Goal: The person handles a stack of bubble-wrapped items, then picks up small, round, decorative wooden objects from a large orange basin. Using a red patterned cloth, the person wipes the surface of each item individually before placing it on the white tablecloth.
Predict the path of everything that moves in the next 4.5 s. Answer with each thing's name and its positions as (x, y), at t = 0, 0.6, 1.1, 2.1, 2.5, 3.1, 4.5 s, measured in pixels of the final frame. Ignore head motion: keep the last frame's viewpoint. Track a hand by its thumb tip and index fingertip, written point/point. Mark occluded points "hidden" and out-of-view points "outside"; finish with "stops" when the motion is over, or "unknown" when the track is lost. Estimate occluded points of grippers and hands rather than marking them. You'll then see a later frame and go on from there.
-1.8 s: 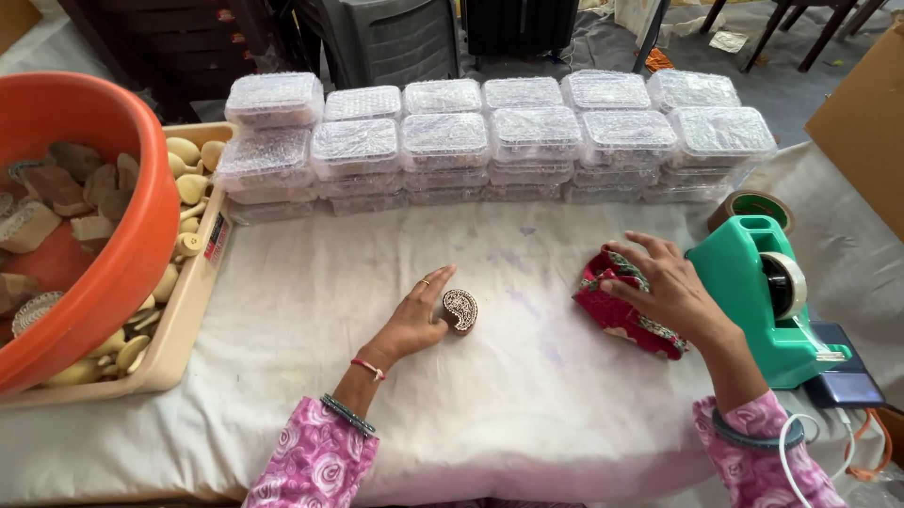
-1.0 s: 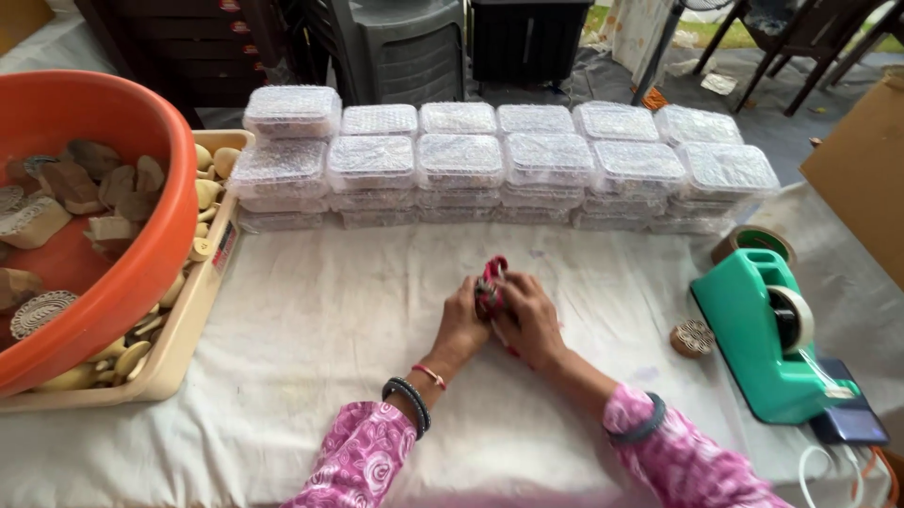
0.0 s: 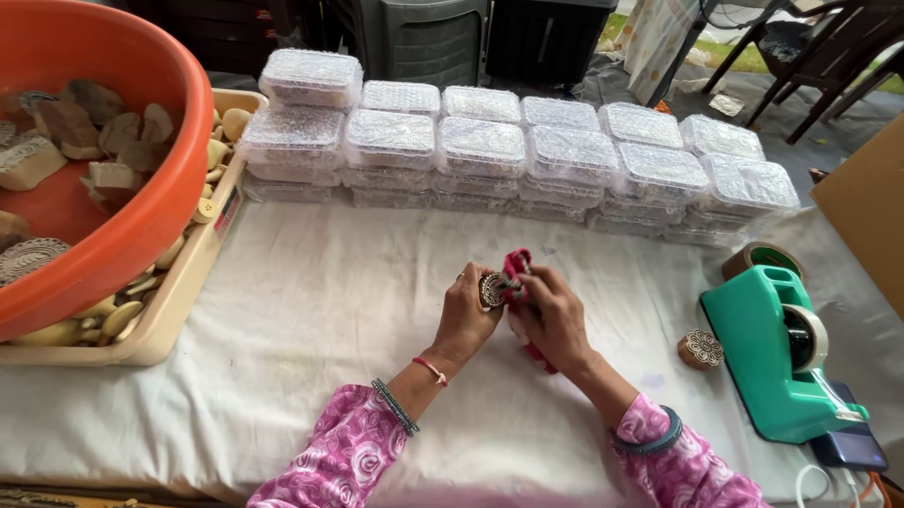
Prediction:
red patterned cloth: (518, 282) (489, 287) (514, 314) (530, 285) (538, 301) (535, 314) (526, 321)
paisley-shaped carved wooden block: (492, 291) hidden hidden (509, 289) (499, 280) stops
left hand: (504, 295)/(489, 275) (501, 297)/(488, 276) (490, 281)/(497, 269) (514, 298)/(513, 277) (500, 295)/(491, 272) (505, 293)/(495, 278) (500, 283)/(512, 287)
right hand: (513, 307)/(515, 278) (504, 318)/(503, 288) (518, 294)/(520, 268) (539, 299)/(535, 266) (539, 286)/(538, 257) (537, 282)/(530, 260) (530, 297)/(525, 276)

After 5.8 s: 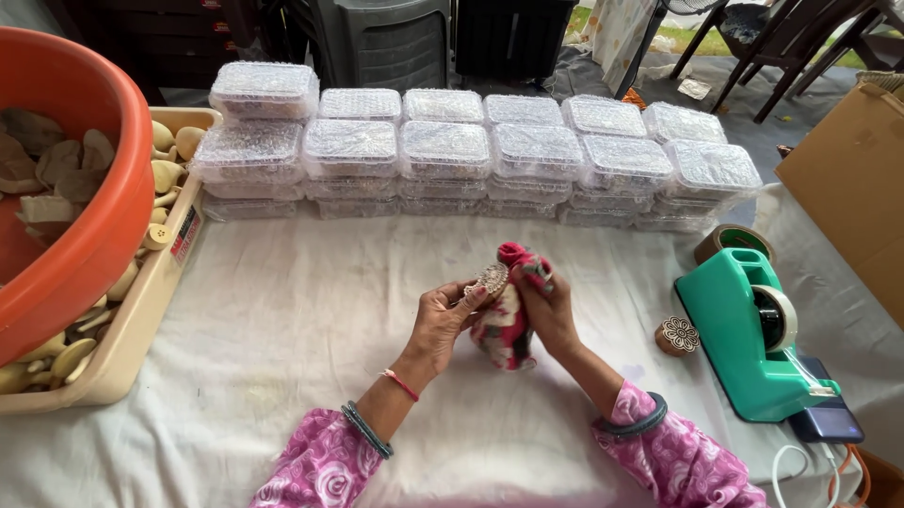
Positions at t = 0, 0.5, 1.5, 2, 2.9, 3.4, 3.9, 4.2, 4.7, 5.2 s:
red patterned cloth: (508, 310) (478, 320) (497, 335) (479, 320) (483, 320) (491, 329) (521, 298) (505, 316) (500, 322) (534, 305)
paisley-shaped carved wooden block: (490, 282) (465, 265) (469, 285) (468, 281) (470, 280) (470, 280) (472, 276) (491, 306) (485, 309) (494, 300)
left hand: (479, 291)/(486, 280) (455, 276)/(466, 272) (488, 303)/(469, 259) (479, 302)/(440, 241) (483, 311)/(449, 242) (480, 302)/(443, 239) (470, 279)/(467, 260) (483, 291)/(499, 312) (474, 285)/(493, 315) (470, 283)/(499, 302)
right hand: (511, 275)/(506, 254) (493, 318)/(482, 272) (506, 313)/(491, 277) (485, 330)/(467, 305) (499, 315)/(474, 285) (503, 315)/(477, 292) (523, 279)/(521, 251) (506, 287)/(499, 272) (503, 322)/(501, 290) (542, 286)/(547, 273)

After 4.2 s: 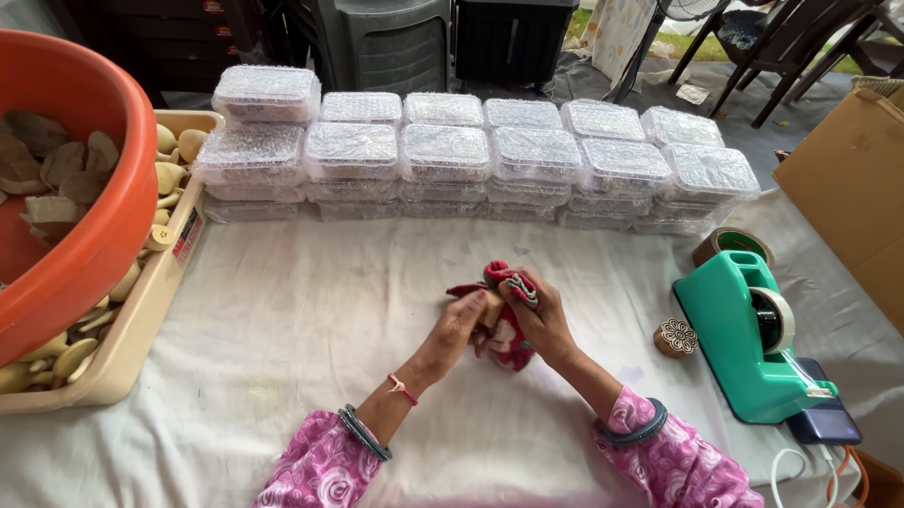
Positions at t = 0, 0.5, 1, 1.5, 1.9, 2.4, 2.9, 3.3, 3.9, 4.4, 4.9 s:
red patterned cloth: (503, 316) (497, 322) (532, 305) (482, 291) (514, 292) (489, 317) (496, 327) (494, 342) (491, 333) (475, 309) (460, 308)
paisley-shaped carved wooden block: (489, 306) (483, 310) (492, 300) (459, 290) (482, 295) (486, 282) (486, 285) (480, 282) (469, 280) (444, 272) (434, 260)
left hand: (480, 292)/(497, 312) (472, 285)/(491, 315) (467, 283)/(496, 303) (444, 282)/(469, 281) (460, 281)/(483, 296) (476, 289)/(481, 268) (470, 284)/(474, 265) (481, 293)/(480, 266) (475, 291)/(463, 259) (439, 272)/(435, 251) (433, 268)/(422, 263)
right hand: (503, 287)/(497, 272) (500, 322)/(499, 291) (539, 286)/(544, 273) (484, 337)/(465, 305) (522, 275)/(512, 255) (496, 300)/(491, 283) (498, 299)/(493, 271) (509, 288)/(493, 295) (495, 314)/(481, 271) (466, 285)/(466, 256) (471, 310)/(457, 263)

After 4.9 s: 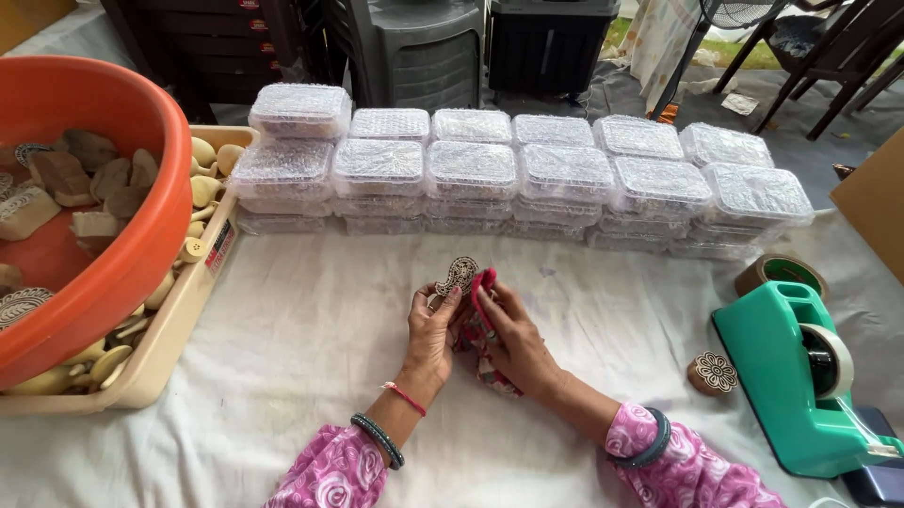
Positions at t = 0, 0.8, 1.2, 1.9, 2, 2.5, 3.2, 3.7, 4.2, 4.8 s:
red patterned cloth: (480, 332) (499, 325) (494, 329) (481, 353) (481, 348) (481, 330) (491, 335) (496, 343) (522, 323) (471, 375)
paisley-shaped carved wooden block: (456, 279) (472, 289) (461, 288) (464, 294) (451, 290) (462, 315) (466, 307) (478, 296) (489, 314) (446, 286)
left hand: (454, 289)/(444, 282) (480, 303)/(457, 290) (466, 290)/(466, 273) (444, 277)/(468, 277) (426, 271)/(454, 275) (457, 283)/(486, 296) (451, 280)/(474, 279) (472, 289)/(478, 276) (476, 302)/(491, 291) (447, 281)/(439, 267)
right hand: (492, 334)/(478, 286) (508, 328)/(494, 284) (501, 344)/(487, 294) (491, 355)/(465, 326) (493, 356)/(467, 326) (487, 344)/(470, 289) (501, 341)/(480, 298) (482, 343)/(487, 297) (508, 302)/(514, 286) (477, 402)/(458, 351)

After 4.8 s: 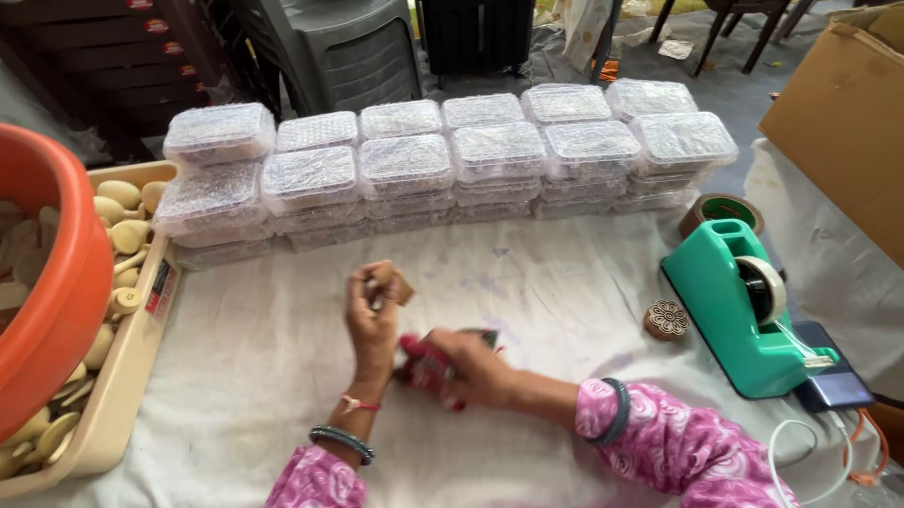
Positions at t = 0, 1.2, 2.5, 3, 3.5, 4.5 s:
red patterned cloth: (435, 367) (443, 392) (428, 335) (424, 339) (421, 343) (478, 288)
paisley-shaped carved wooden block: (391, 285) (511, 279) stops
left hand: (393, 280)/(384, 268) (451, 304)/(453, 293) unknown
right hand: (444, 392)/(416, 346) (501, 299)/(514, 272) (442, 335)/(420, 299) (438, 337)/(416, 301) (436, 340)/(416, 306) (488, 280)/(475, 255)

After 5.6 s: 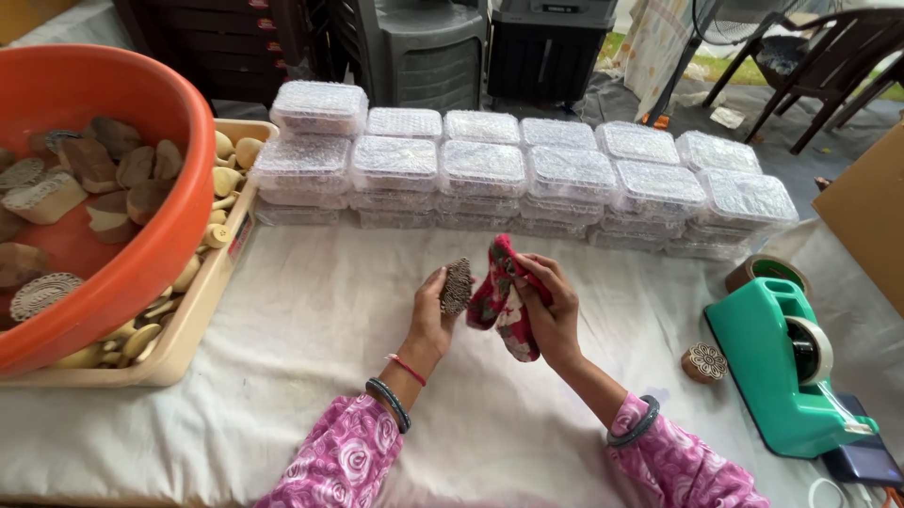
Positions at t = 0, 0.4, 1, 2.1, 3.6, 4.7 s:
red patterned cloth: (506, 299) (469, 292) (485, 284) (470, 286) (503, 289) (511, 304)
oblong carved wooden block: (455, 288) (447, 295) (461, 292) (456, 296) (482, 291) (486, 303)
left hand: (445, 270)/(462, 264) (441, 270)/(460, 259) (452, 273)/(473, 259) (452, 274)/(472, 257) (480, 311)/(483, 267) (484, 295)/(496, 284)
right hand: (519, 283)/(517, 258) (463, 324)/(456, 278) (481, 299)/(477, 276) (469, 324)/(458, 300) (510, 298)/(505, 271) (516, 306)/(504, 283)

